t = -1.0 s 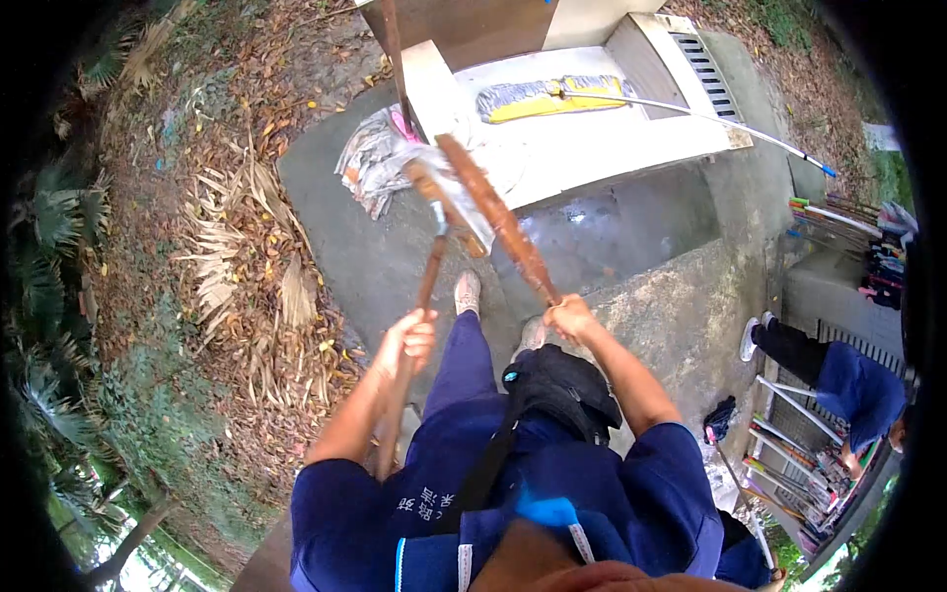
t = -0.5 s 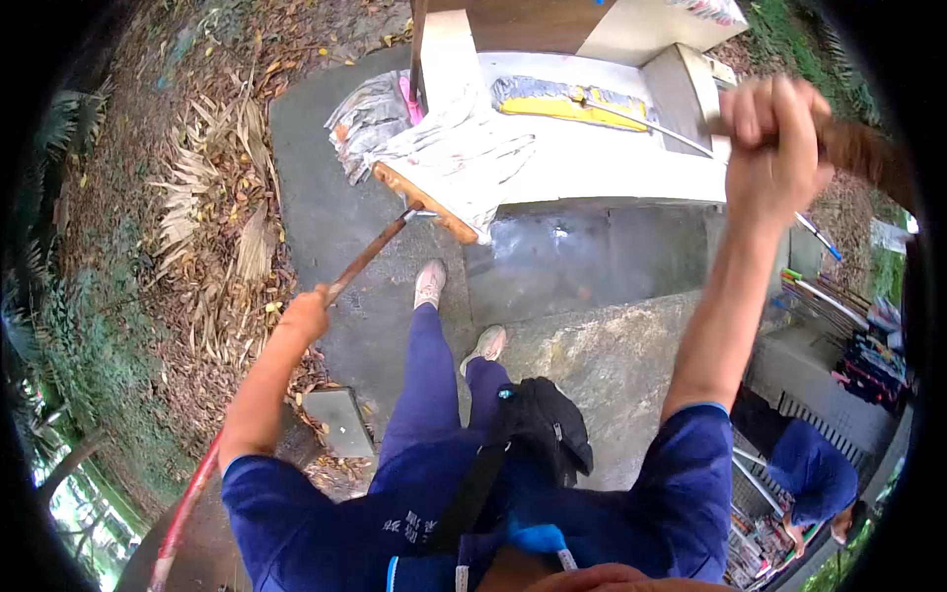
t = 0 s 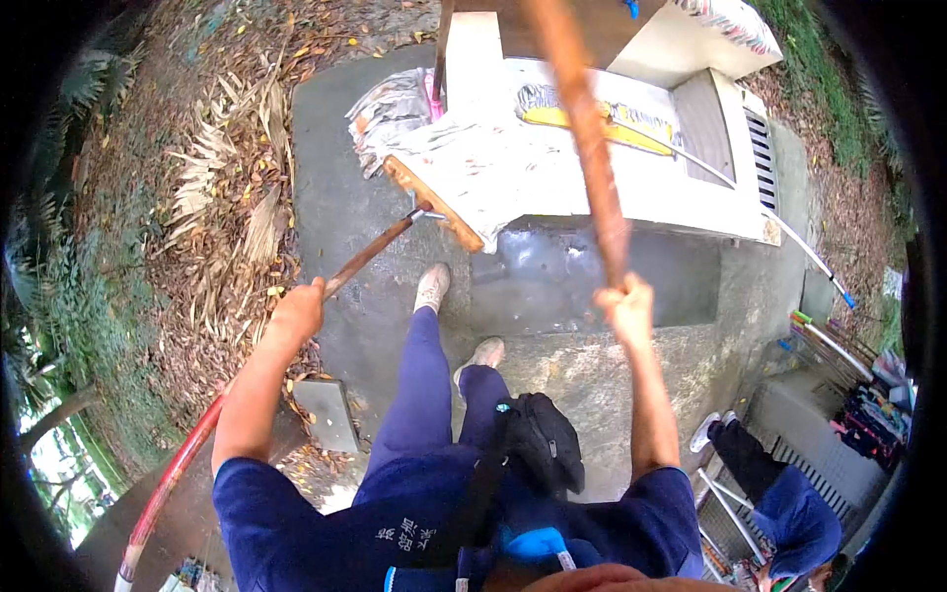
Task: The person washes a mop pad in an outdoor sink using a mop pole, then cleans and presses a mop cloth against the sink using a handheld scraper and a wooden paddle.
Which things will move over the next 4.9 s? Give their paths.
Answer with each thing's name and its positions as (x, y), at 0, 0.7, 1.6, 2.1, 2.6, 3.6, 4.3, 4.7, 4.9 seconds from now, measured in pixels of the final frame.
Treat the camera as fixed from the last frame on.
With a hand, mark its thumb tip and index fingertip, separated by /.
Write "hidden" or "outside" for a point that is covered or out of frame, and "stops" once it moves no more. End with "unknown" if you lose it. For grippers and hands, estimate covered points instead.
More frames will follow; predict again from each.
white string mop with wooden head and red-ended pole: (379, 244) (381, 247) (403, 216) (412, 218) (409, 217) (440, 236) (413, 243) stops
long wooden paddle: (586, 126) (525, 155) (711, 132) (521, 206) (758, 172) (520, 208) (545, 229) (811, 209) (686, 187)
left hand: (316, 303)/(315, 291) (318, 305)/(318, 297) (315, 294)/(294, 292) (356, 251)/(338, 255) (346, 251)/(335, 253) (388, 299)/(380, 288) (369, 312)/(361, 305) (382, 312)/(371, 305) (376, 314)/(365, 304)
right hand: (600, 292)/(607, 290) (579, 309)/(586, 306) (661, 288)/(667, 290) (544, 321)/(546, 317) (624, 145)/(637, 147) (544, 336)/(549, 332) (555, 338)/(556, 335) (696, 205)/(702, 220) (572, 219)/(583, 213)

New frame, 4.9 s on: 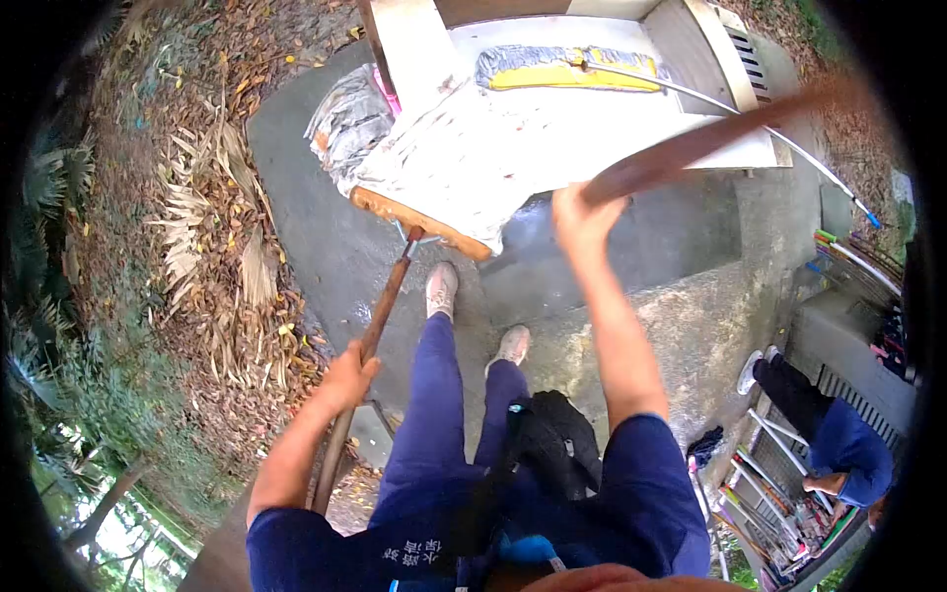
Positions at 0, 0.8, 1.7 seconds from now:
white string mop with wooden head and red-ended pole: (395, 280) (377, 221) (498, 342)
long wooden paddle: (703, 142) (684, 311) (800, 323)
left hand: (375, 362)/(362, 352) (321, 311)/(319, 299) (501, 518)/(504, 510)
right hand: (570, 209)/(582, 197) (639, 497)/(642, 490) (741, 452)/(740, 454)

